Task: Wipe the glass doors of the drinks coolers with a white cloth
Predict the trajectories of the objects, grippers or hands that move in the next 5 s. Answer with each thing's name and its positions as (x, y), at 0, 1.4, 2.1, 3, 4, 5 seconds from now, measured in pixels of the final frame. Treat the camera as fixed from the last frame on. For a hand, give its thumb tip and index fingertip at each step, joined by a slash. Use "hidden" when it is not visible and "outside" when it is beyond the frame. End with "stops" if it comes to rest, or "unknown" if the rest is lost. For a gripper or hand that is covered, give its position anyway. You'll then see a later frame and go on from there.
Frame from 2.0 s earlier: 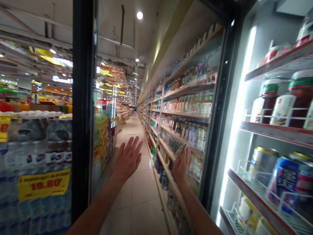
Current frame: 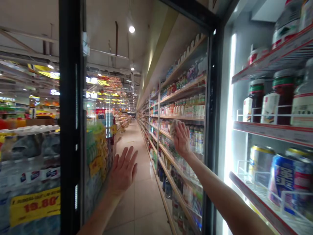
white cloth: (176, 129) (189, 112) (186, 108) (188, 110) (178, 117) (161, 124)
left hand: (136, 163)/(138, 152) (147, 135)/(145, 122) stops
right hand: (178, 136)/(177, 125) (182, 116)/(190, 106) (183, 114)/(186, 102) (182, 116)/(186, 105) (180, 123)/(178, 113) (168, 127)/(164, 117)

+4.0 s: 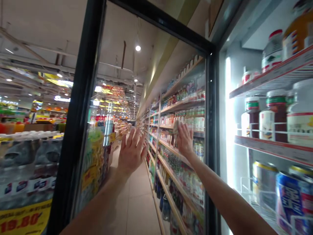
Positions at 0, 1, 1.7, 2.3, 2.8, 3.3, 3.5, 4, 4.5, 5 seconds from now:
white cloth: (179, 129) (162, 135) (166, 132) (171, 147) (156, 126) (161, 166) (137, 127) (137, 164) (148, 136) (176, 146)
left hand: (145, 146)/(146, 133) (146, 146)/(146, 134) (172, 143)/(170, 129) (174, 152)/(177, 140) (162, 147)/(167, 138) (159, 165)/(166, 160) (145, 141)/(148, 130) (132, 166)/(143, 157) (151, 152)/(156, 141) (174, 150)/(179, 145)
right hand: (180, 135)/(179, 125) (168, 139)/(165, 128) (181, 137)/(184, 126) (182, 141)/(185, 129) (183, 141)/(185, 130) (182, 141)/(183, 130) (182, 141)/(183, 130) (182, 141)/(182, 130) (182, 141)/(185, 130) (184, 142)/(189, 130)

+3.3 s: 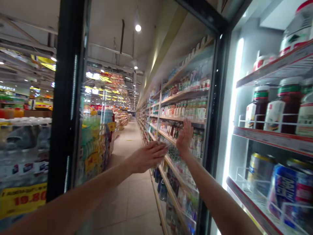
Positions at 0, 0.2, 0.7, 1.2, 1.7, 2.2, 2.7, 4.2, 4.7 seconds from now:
white cloth: (159, 154) (136, 115) (136, 151) (147, 124) (176, 136) (164, 111) (136, 130) (157, 130) (165, 130)
left hand: (157, 153)/(165, 148) (143, 129)/(147, 118) (130, 153)/(141, 145) (150, 140)/(155, 129) (173, 139)/(178, 135) (164, 122)/(169, 114) (134, 137)/(143, 127) (159, 144)/(165, 134) (165, 139)/(171, 131)

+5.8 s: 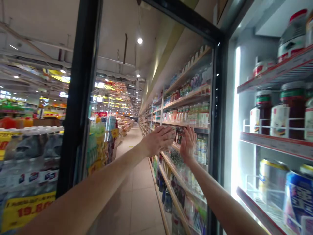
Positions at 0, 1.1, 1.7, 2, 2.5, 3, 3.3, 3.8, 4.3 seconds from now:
white cloth: (169, 138) (162, 125) (202, 120) (180, 128) (198, 145) (203, 150) (172, 161) (193, 154) (205, 160)
left hand: (168, 141)/(174, 134) (162, 139)/(161, 121) (158, 145)/(155, 127) (157, 154)/(155, 139) (157, 155)/(155, 140) (155, 176)/(154, 161) stops
right hand: (183, 138)/(183, 128) (163, 136)/(164, 122) (196, 128)/(196, 122) (180, 138)/(177, 132) (193, 153)/(189, 146) (197, 157)/(198, 148) (174, 169)/(170, 162) (187, 166)/(186, 156) (197, 167)/(199, 157)

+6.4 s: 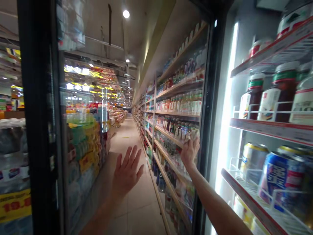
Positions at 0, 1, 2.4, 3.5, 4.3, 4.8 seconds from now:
white cloth: (193, 138) (195, 129) (182, 122) (188, 99) (174, 102) (139, 147)
black-framed glass cooler door: (134, 123) (133, 123) (132, 120) (132, 117) (134, 119) (138, 122)
right hand: (186, 145)/(190, 136) (189, 136)/(195, 126) (181, 126)/(180, 116) (184, 104)/(184, 94) (167, 110)/(168, 98) (143, 153)/(136, 146)

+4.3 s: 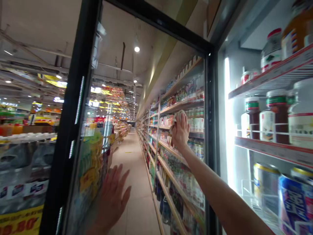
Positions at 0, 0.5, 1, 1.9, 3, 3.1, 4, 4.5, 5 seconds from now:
white cloth: (179, 121) (146, 165) (142, 189) (176, 164) (189, 157) (190, 158) (179, 166) (202, 153) (187, 144)
left hand: (129, 187)/(133, 173) (118, 196)/(121, 183) (119, 199)/(122, 185) (121, 195)/(123, 181) (152, 176)/(150, 160) stops
right hand: (172, 128)/(173, 117) (149, 172)/(143, 164) (148, 190)/(138, 185) (168, 174)/(169, 162) (182, 165)/(183, 153) (183, 166)/(186, 154) (180, 170)/(177, 159) (195, 159)/(198, 149) (189, 151)/(186, 141)

